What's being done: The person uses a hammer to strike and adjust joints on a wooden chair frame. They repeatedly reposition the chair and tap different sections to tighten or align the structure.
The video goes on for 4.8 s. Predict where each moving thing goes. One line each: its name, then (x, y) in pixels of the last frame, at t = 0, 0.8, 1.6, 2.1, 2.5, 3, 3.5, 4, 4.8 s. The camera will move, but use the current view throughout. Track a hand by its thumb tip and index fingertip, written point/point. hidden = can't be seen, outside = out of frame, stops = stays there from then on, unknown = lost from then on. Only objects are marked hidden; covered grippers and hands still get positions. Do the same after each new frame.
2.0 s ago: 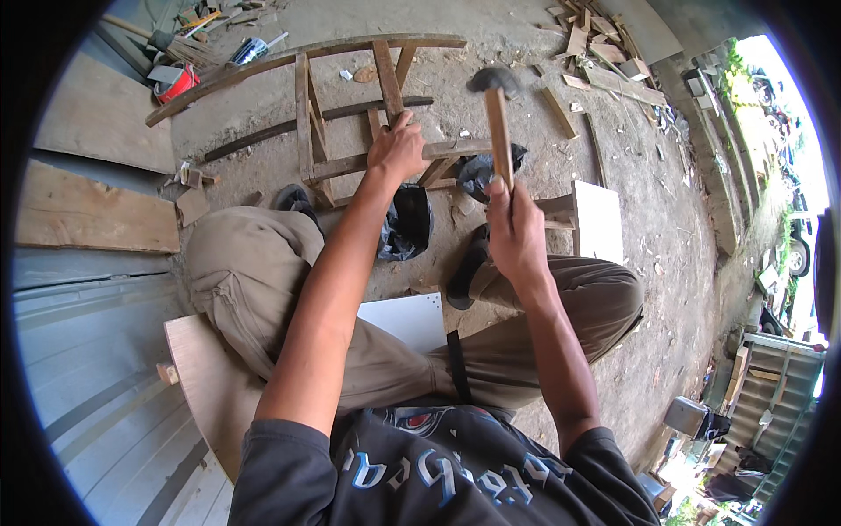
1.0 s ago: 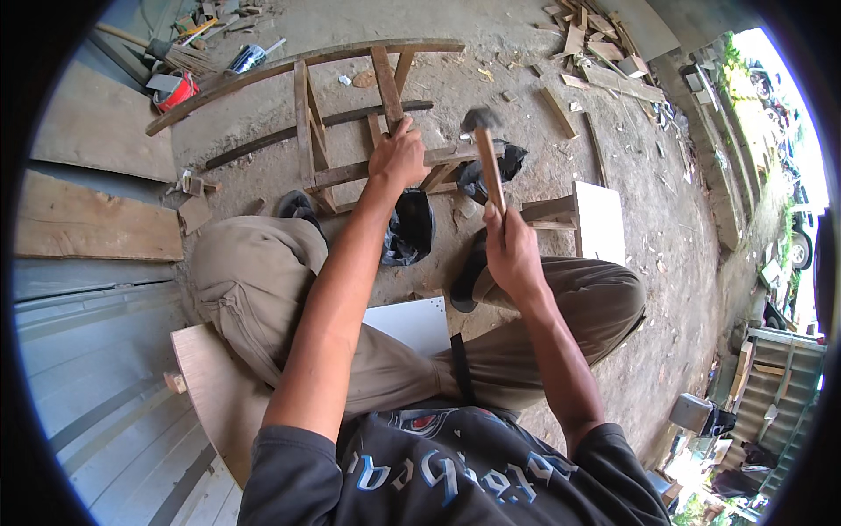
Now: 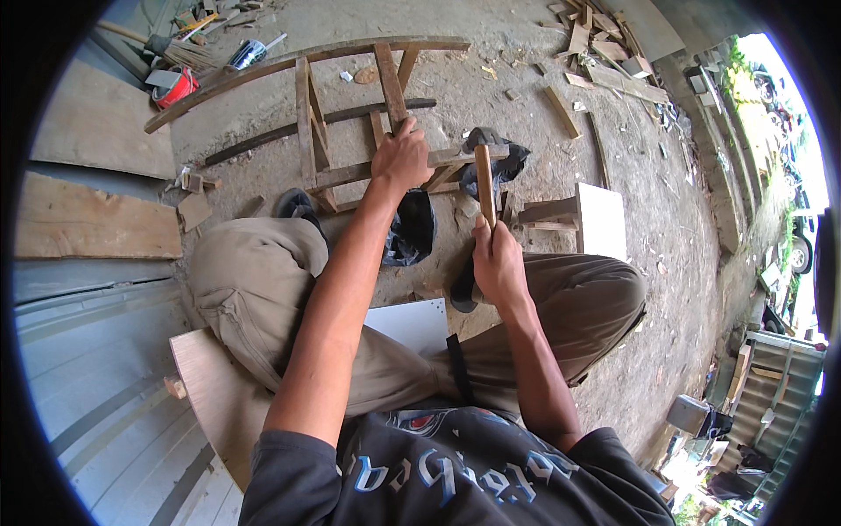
claw hammer with wooden handle: (485, 178) (522, 142) (486, 172) (481, 131) (510, 99) (517, 97) (497, 130) (491, 141) (522, 117)
wooden chair frame: (355, 116) (356, 118) (343, 102) stops
left hand: (428, 168)/(419, 153) (426, 123)/(405, 101) (390, 73)/(397, 99) (391, 72)/(399, 102) (394, 72)/(399, 103) (393, 70)/(404, 106) stops
right hand: (481, 217)/(485, 229) (498, 200)/(495, 208) (483, 217)/(473, 227) (478, 173)/(474, 184) (505, 146)/(484, 162) (513, 148)/(492, 166) (500, 169)/(483, 191) (494, 178)/(476, 201) (501, 165)/(481, 185)

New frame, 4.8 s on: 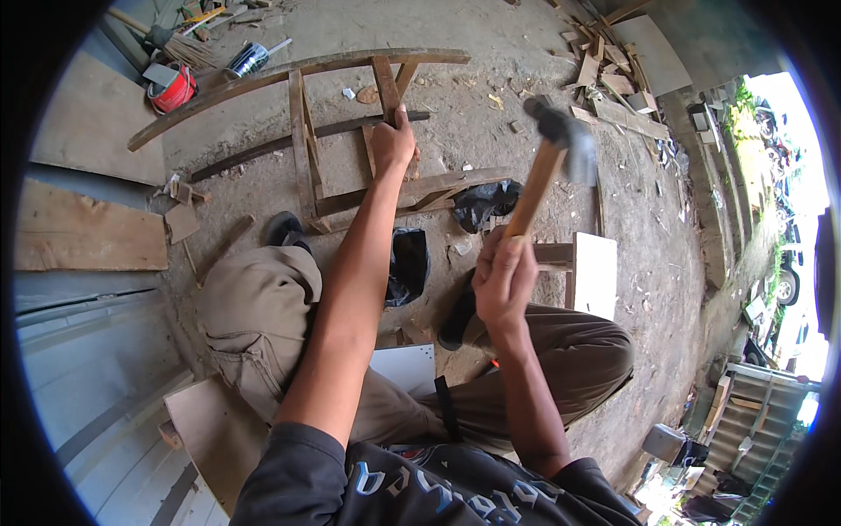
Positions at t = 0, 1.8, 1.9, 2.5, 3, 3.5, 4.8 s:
claw hammer with wooden handle: (539, 181) (487, 213) (493, 208) (508, 192) (492, 202) (492, 206) (526, 168)
right hand: (512, 235)/(486, 248) (481, 247)/(472, 269) (487, 247)/(474, 273) (501, 239)/(477, 264) (488, 245)/(473, 271) (487, 239)/(478, 264) (517, 227)/(494, 254)

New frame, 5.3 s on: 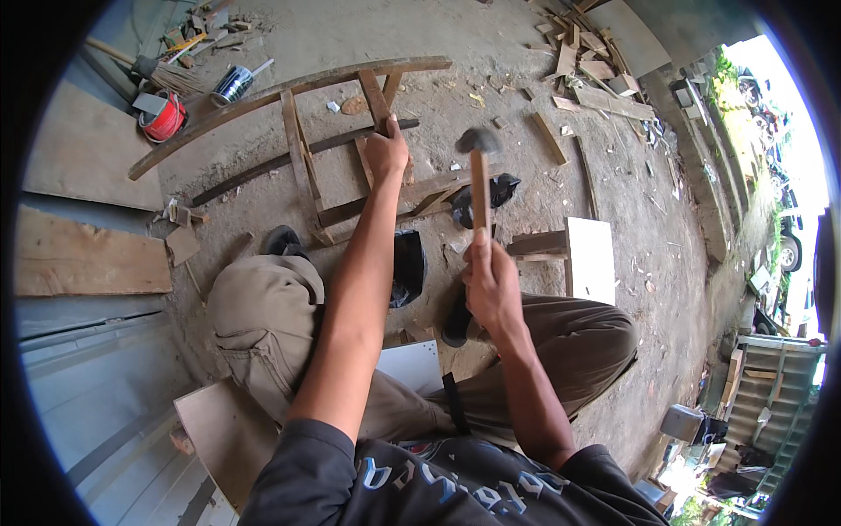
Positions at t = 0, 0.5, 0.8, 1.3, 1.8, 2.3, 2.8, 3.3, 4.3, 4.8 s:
claw hammer with wooden handle: (480, 189) (517, 193) (542, 155) (564, 135) (574, 147) (542, 166) (535, 173) (516, 198) (483, 226) (512, 195)
right hand: (480, 234)/(470, 266) (517, 232)/(498, 258) (526, 210)/(502, 224) (545, 199)/(515, 222) (557, 206)/(527, 235) (542, 219)/(513, 243) (540, 228)/(506, 239) (520, 240)/(491, 259) (483, 266)/(473, 284) (495, 245)/(486, 254)

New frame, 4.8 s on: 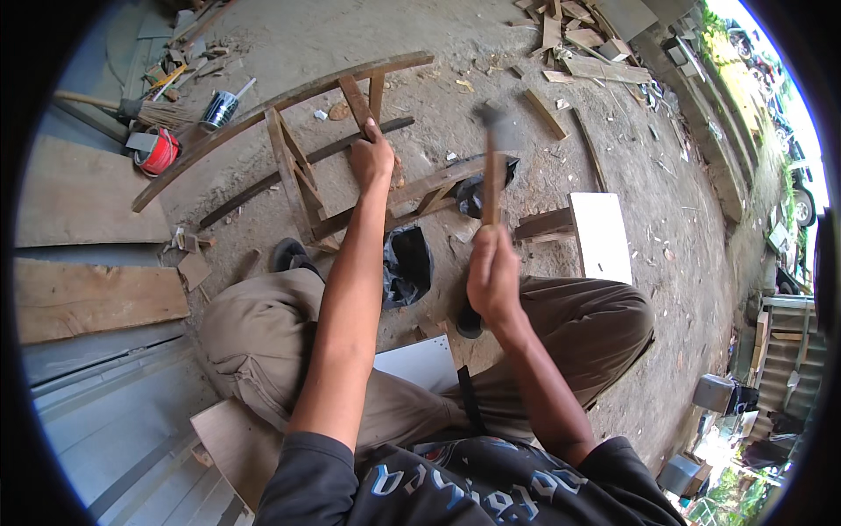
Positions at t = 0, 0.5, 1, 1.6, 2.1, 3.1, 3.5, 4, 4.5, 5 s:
claw hammer with wooden handle: (493, 178) (531, 154) (557, 127) (552, 128) (559, 129) (519, 204) (490, 203) (546, 184) (452, 251) (391, 256)
wooden chair frame: (334, 149) (332, 149) (330, 151) (331, 152) (331, 152) (332, 153) (334, 151) (333, 156) (327, 164) (329, 167)
left hand: (371, 118)/(392, 154) (368, 118)/(388, 155) (370, 122)/(388, 158) (371, 121)/(389, 159) (368, 120)/(387, 155) (370, 122)/(385, 160) (373, 118)/(391, 157) (379, 131)/(372, 154) (228, 207)/(240, 207) (304, 233)/(307, 233)
right hand: (481, 233)/(477, 243) (517, 214)/(496, 223) (536, 215)/(510, 231) (540, 211)/(513, 233) (554, 211)/(520, 234) (518, 248)/(498, 268) (483, 250)/(479, 262) (518, 226)/(501, 234) (472, 225)/(491, 222) (289, 182)/(317, 176)

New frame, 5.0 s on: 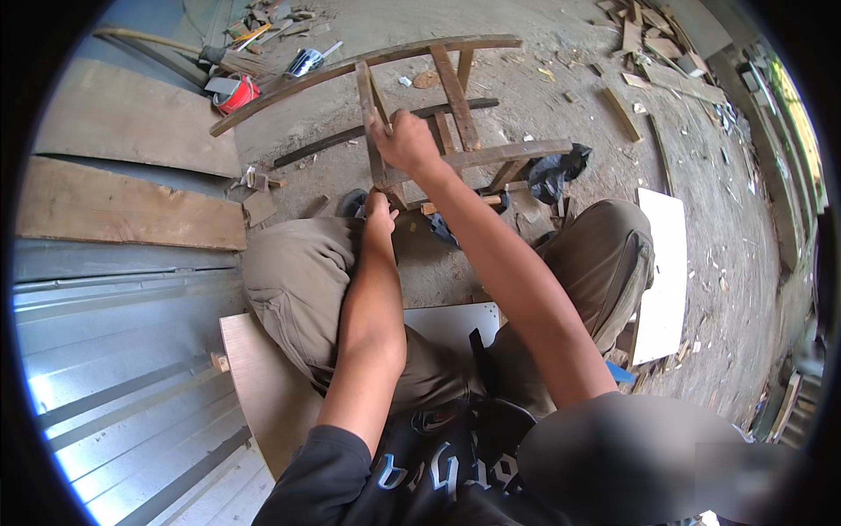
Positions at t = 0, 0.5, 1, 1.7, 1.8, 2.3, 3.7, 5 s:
wooden chair frame: (410, 124) (413, 114) (367, 54) (385, 42) (378, 26) outside (356, 25) (445, 0)
left hand: (376, 183)/(378, 185) (374, 199)/(383, 206) (327, 130)/(342, 137) (318, 18)/(329, 37) (292, 21)/(307, 48) (267, 80)/(282, 59) (155, 120)/(206, 103) (254, 103)/(299, 73)
right hand: (371, 124)/(398, 125) (364, 139)/(379, 137) (358, 116)/(378, 111) (404, 131)/(422, 122) (539, 34)/(525, 76) (708, 49)/(638, 19) (585, 57)/(570, 84) outside

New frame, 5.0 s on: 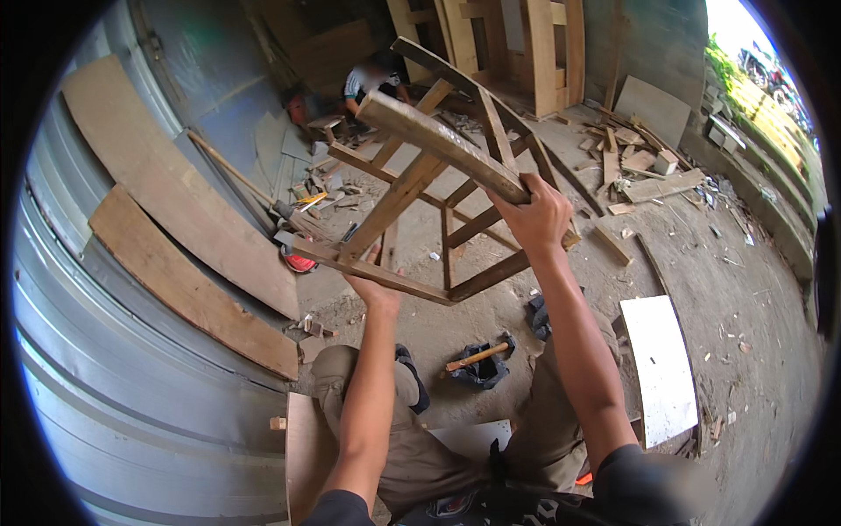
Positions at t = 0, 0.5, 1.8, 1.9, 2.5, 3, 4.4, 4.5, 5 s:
wooden chair frame: (449, 197) (445, 194) (453, 223) (451, 218) (428, 207) (441, 209) (442, 238) (449, 242) (411, 218)
left hand: (336, 260)/(363, 245) (348, 272)/(375, 255) (407, 255)/(414, 265) (408, 257)/(414, 269) (396, 274)/(398, 290) (420, 282)/(420, 296) (384, 268)/(399, 286) (385, 270)/(399, 289) (375, 281)/(394, 292)
right hand: (489, 190)/(517, 178) (487, 220)/(509, 197) (481, 136)/(512, 156) (470, 137)/(502, 157) (446, 101)/(413, 118) (410, 192)/(410, 227) (500, 224)/(518, 224) (496, 240)/(511, 250) (455, 226)/(471, 234)

